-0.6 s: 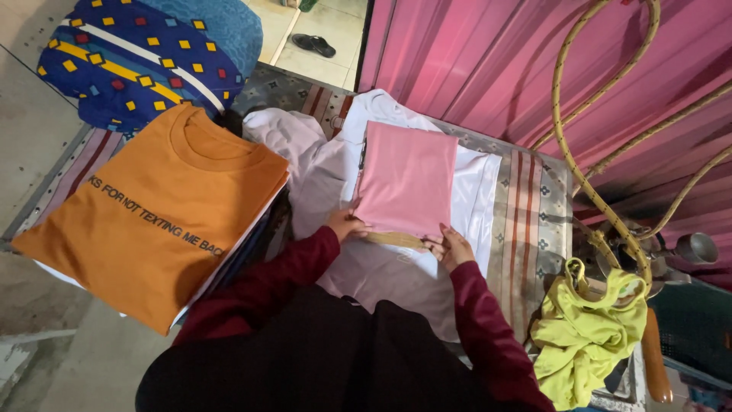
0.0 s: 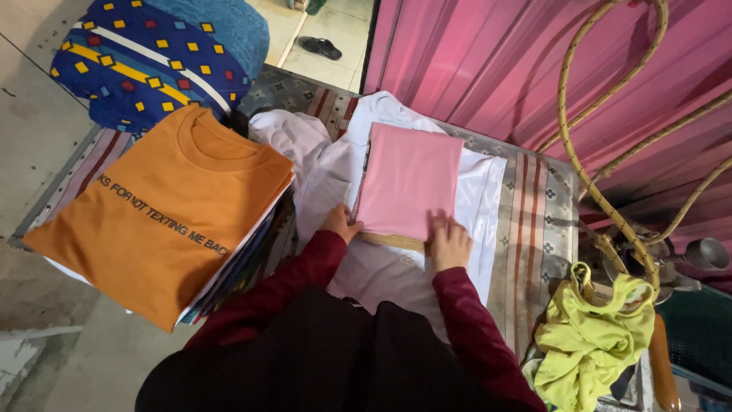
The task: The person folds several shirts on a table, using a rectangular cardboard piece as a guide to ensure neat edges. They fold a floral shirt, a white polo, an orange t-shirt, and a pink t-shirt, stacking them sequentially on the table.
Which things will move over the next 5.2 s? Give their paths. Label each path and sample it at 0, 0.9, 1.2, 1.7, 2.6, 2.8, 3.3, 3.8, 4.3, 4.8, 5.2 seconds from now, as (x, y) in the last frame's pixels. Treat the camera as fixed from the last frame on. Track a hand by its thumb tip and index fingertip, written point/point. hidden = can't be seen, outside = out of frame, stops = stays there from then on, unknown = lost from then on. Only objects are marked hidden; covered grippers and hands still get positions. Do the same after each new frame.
pink Brooklyn t-shirt: (409, 181) (404, 170) (420, 152) (306, 101) (149, 205) (151, 205) (162, 195) (168, 189) (160, 194) stops
rectangular cardboard piece: (393, 241) hidden hidden hidden hidden hidden hidden (50, 313) outside (220, 317) (415, 261)
left hand: (361, 223)/(348, 211) (402, 210)/(410, 169) (403, 147)/(410, 135) (203, 168)/(186, 136) (96, 262)/(98, 251) (64, 264)/(73, 253) (40, 260)/(48, 267) outside outside (187, 281)/(186, 290) (317, 244)/(314, 238)
right hand: (430, 238)/(434, 216) (420, 194)/(416, 187) (427, 201)/(426, 194) (383, 130)/(390, 99) (192, 136)/(192, 128) (198, 123)/(195, 127) (212, 117)/(212, 124) (215, 114)/(214, 121) (165, 169)/(132, 140) (316, 270)/(291, 248) (424, 211)/(418, 197)

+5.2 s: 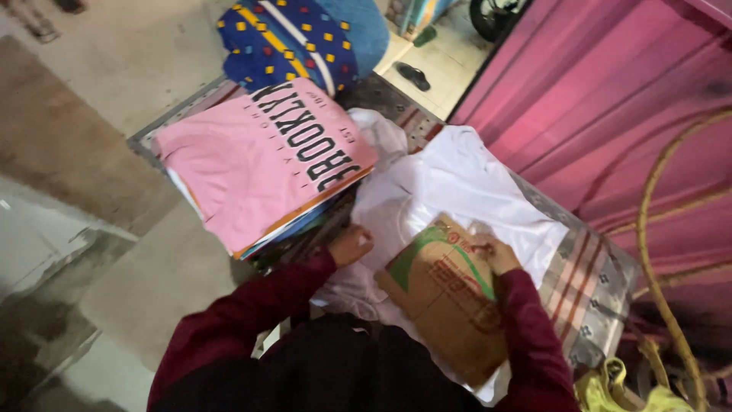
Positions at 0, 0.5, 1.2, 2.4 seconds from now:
rectangular cardboard piece: (451, 295) (444, 294) (508, 302) (521, 293)
yellow-green garment: (623, 396) (623, 396) (610, 411) (532, 385)
left hand: (372, 243)/(370, 237) (386, 296)/(394, 274) (468, 266)/(479, 261) (509, 349)/(514, 349)
right hand: (478, 251)/(476, 236) (524, 238)/(554, 246) (550, 388)/(583, 392) outside

